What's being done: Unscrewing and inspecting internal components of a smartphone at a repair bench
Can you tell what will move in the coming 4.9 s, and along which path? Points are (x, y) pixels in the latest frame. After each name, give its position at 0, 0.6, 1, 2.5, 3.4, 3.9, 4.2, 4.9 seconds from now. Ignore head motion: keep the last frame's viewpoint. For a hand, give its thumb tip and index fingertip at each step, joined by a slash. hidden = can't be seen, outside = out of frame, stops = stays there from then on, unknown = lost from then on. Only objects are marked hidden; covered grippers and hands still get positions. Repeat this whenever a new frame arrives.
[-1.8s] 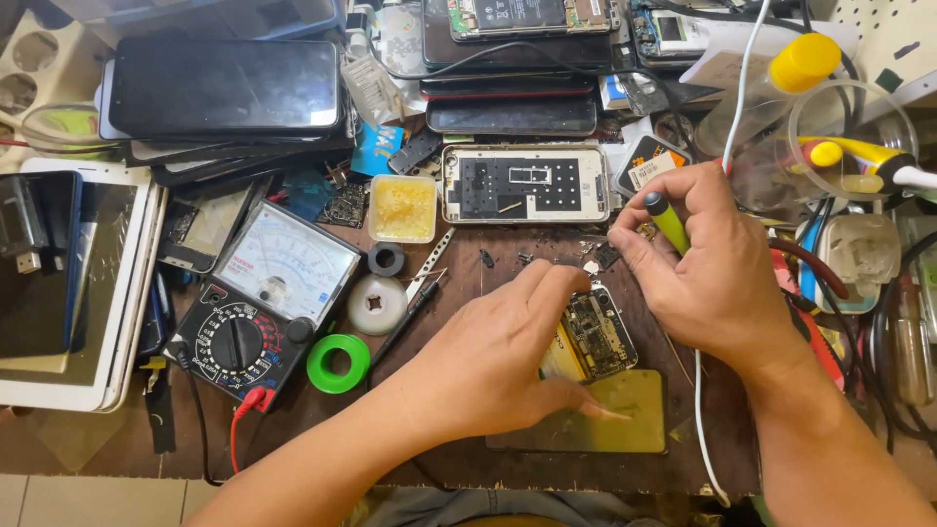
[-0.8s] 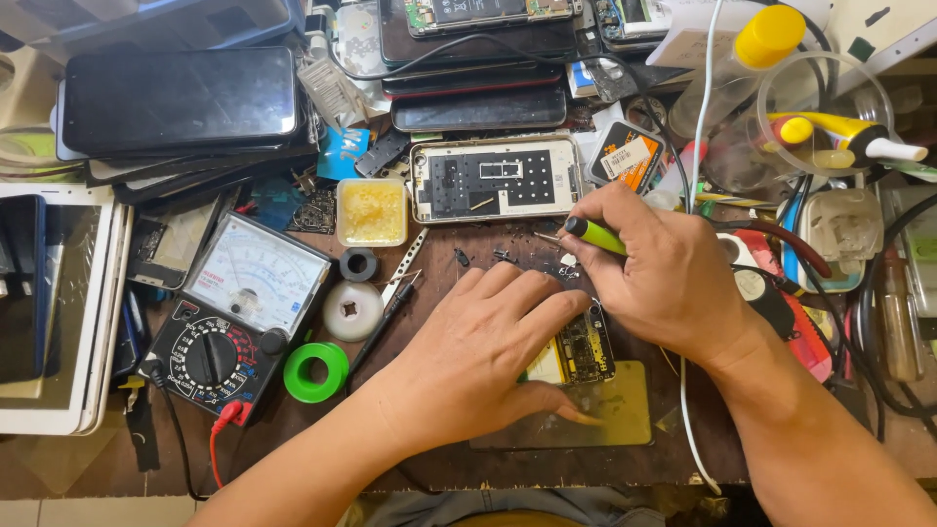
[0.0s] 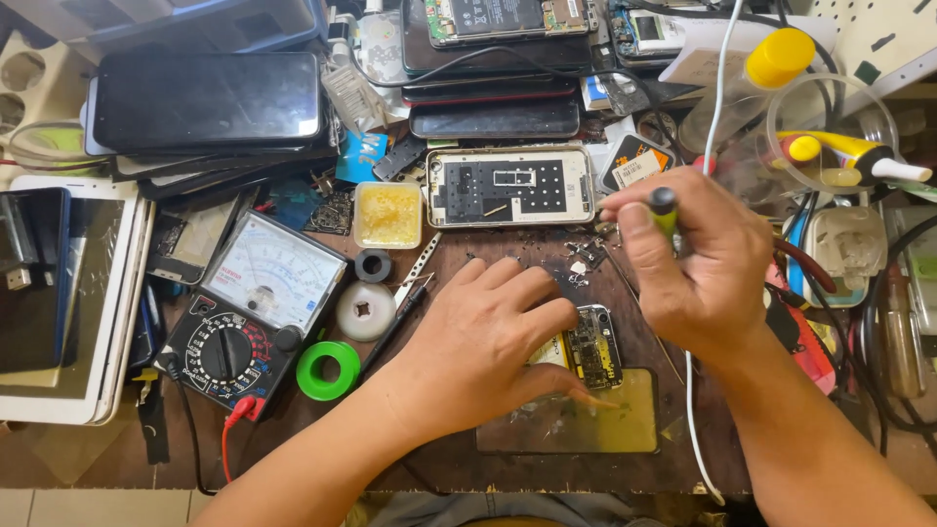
lime-green precision screwdriver: (666, 220) (616, 210) (600, 222) (675, 231) (664, 239) (660, 245) (658, 249) (692, 258)
left hand: (591, 396)/(551, 330) (594, 377)/(545, 321) (593, 355)/(531, 315) (553, 285)/(546, 269) (547, 279)/(534, 285) (546, 281)/(531, 284) (546, 281)/(533, 283) (571, 388)/(522, 314)
right hand: (635, 206)/(613, 210) (603, 205)/(601, 197) (586, 222)/(586, 208) (677, 207)/(648, 229) (662, 215)/(637, 236) (652, 222)/(636, 242) (634, 229)/(630, 244) (659, 274)/(724, 205)

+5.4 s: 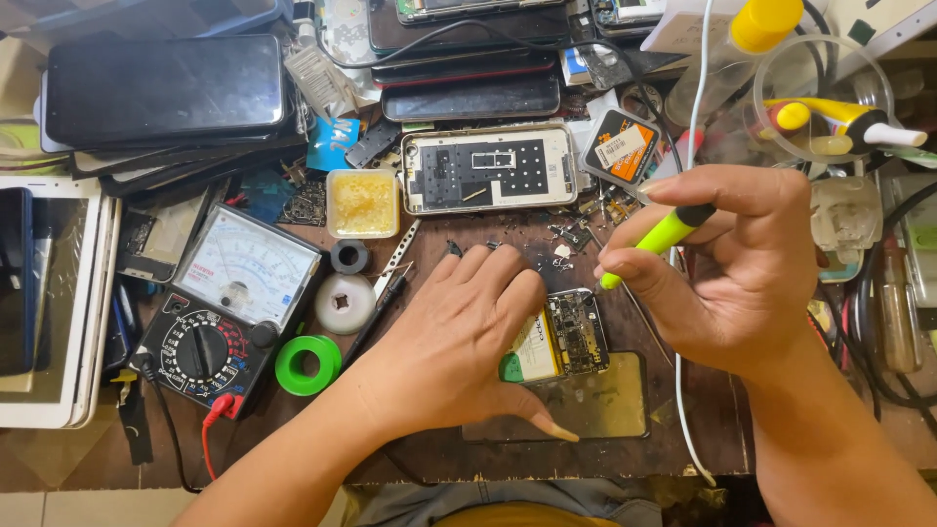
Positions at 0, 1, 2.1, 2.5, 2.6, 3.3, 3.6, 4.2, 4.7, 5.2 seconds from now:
lime-green precision screwdriver: (651, 246) (618, 253) (587, 274) (598, 273) (589, 276) (585, 276) (585, 275) (590, 272) (580, 271) (599, 272)
opened smartphone with exposed battery and circuit board: (523, 344) (515, 308) stops
left hand: (558, 433)/(513, 320) (548, 380)/(508, 285) (550, 379)/(502, 289) stops
right hand: (615, 257)/(670, 194) (581, 268)/(633, 212) (594, 263)/(609, 248) (583, 288)/(650, 252) (617, 278)/(628, 255) (602, 282)/(635, 263) (604, 279)/(641, 259) (593, 280)/(645, 255) (602, 279)/(633, 257) (584, 285)/(652, 254)

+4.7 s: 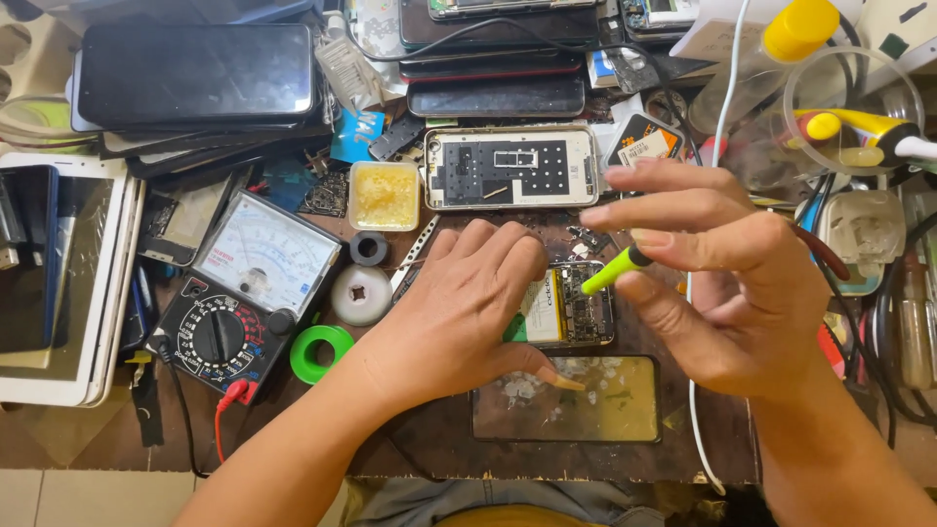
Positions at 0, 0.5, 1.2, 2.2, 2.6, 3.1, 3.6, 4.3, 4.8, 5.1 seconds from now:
lime-green precision screwdriver: (611, 271) (629, 273) (625, 271) (623, 279) (622, 242) (636, 267) (635, 190) (618, 193) (689, 188) (691, 221)
left hand: (560, 382)/(518, 288) (565, 379)/(520, 289) (567, 383)/(527, 285) (565, 381)/(524, 287) (563, 383)/(526, 285) (564, 381)/(520, 291) (563, 382)/(522, 294) (566, 377)/(523, 287) (539, 256)/(527, 230) (541, 258)/(525, 244)
right hand: (631, 279)/(667, 258) (611, 285)/(686, 256) (608, 294)/(681, 253) (588, 305)/(659, 263) (608, 253)/(665, 195) (622, 268)/(624, 257) (629, 197)/(636, 170) (611, 203)/(616, 180) (711, 183)/(701, 174) (711, 207)/(704, 203)

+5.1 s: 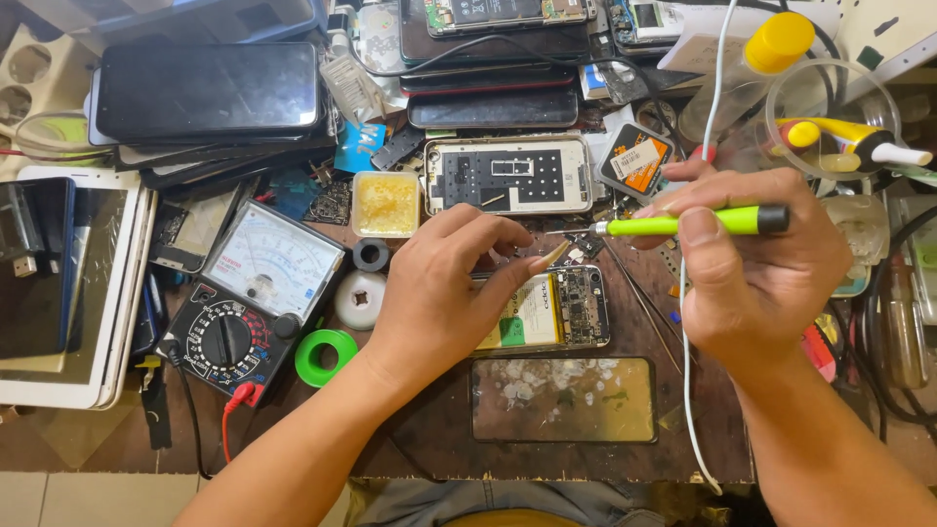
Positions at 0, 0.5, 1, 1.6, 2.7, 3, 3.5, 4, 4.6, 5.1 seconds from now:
lime-green precision screwdriver: (678, 224) (662, 243) (660, 245) (656, 248) (652, 250) (652, 253) (704, 230) (639, 248) (627, 245) (605, 254)
left hand: (537, 262)/(521, 248) (543, 263)/(527, 259) (539, 260)/(524, 263) (534, 261)/(523, 265) (538, 267)/(531, 267) (556, 279)/(545, 242) (554, 380)/(521, 278) (557, 378)/(529, 278) stops
right hand: (696, 210)/(690, 207) (673, 233)/(667, 224) (669, 234)/(663, 226) (664, 234)/(660, 229) (647, 235)/(646, 232) (646, 237)/(647, 237) (690, 226)/(785, 175) (619, 254)/(661, 213) (606, 256)/(646, 209) (630, 257)/(633, 228)

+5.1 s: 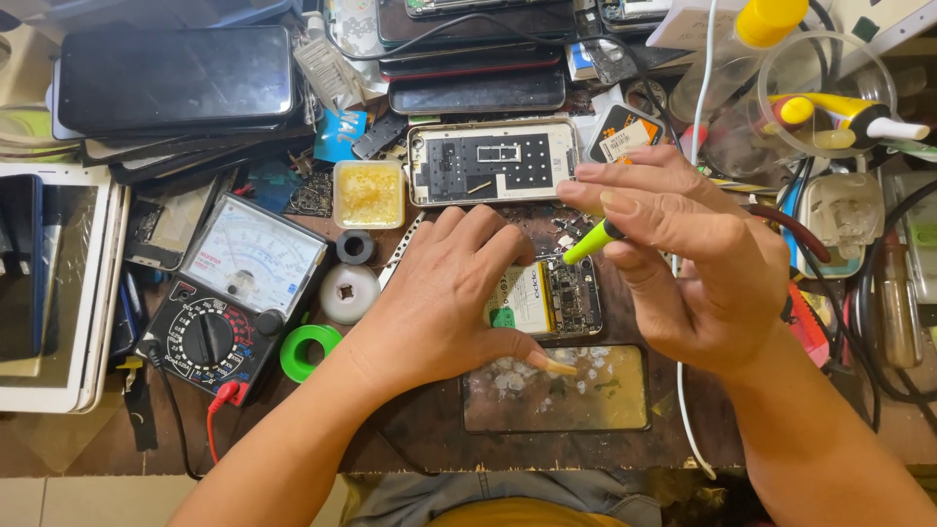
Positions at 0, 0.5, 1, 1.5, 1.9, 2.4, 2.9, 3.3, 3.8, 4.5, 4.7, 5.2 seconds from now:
lime-green precision screwdriver: (590, 242) (601, 233) (591, 231) (602, 233) (579, 242) (599, 237) (588, 238) (583, 240) (589, 228) (580, 150) stops
right hand: (616, 245)/(619, 213) (564, 253)/(644, 222) (587, 239)/(634, 220) (606, 253)/(643, 223) (586, 252)/(603, 237) (575, 259)/(641, 233) (594, 246)/(617, 234) (586, 254)/(613, 235) (577, 244)/(627, 191) (573, 162)/(621, 143) (567, 167)/(613, 148) (570, 165)/(614, 146)

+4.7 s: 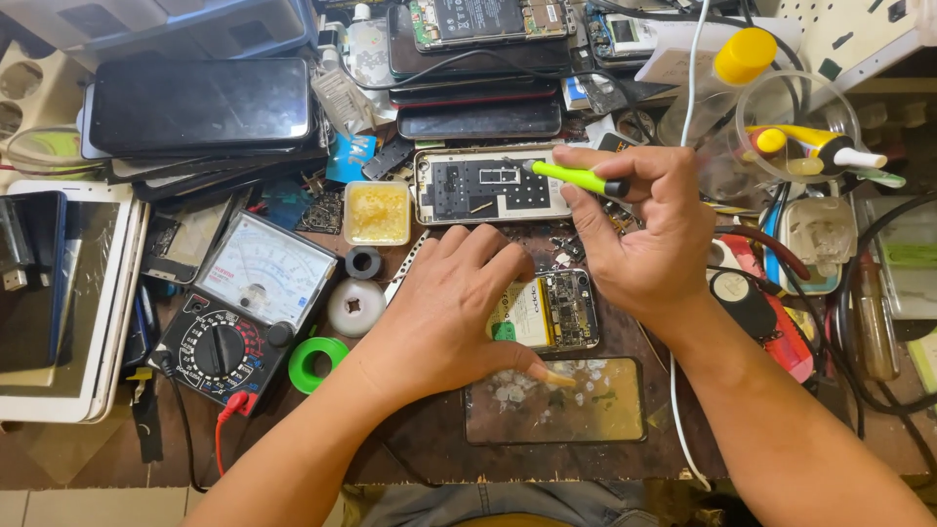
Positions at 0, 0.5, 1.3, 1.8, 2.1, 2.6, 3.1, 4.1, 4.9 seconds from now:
lime-green precision screwdriver: (572, 176) (574, 175) (642, 190) (627, 207) (627, 208) (625, 216) (617, 221) (613, 234) (619, 227)
left hand: (545, 381)/(517, 285) (546, 380)/(517, 283) (518, 263)/(503, 251) (517, 265)/(506, 257) (519, 260)/(506, 260) (507, 259)/(498, 268) (508, 260)/(496, 270) (504, 260)/(493, 272) (515, 256)/(496, 267)
right hand: (564, 188)/(606, 171) (567, 186)/(607, 169) (657, 182)/(720, 148) (635, 199)/(700, 160) (633, 201)/(697, 164) (626, 211)/(694, 172) (617, 219)/(686, 179) (606, 229)/(655, 200) (605, 214)/(663, 189)

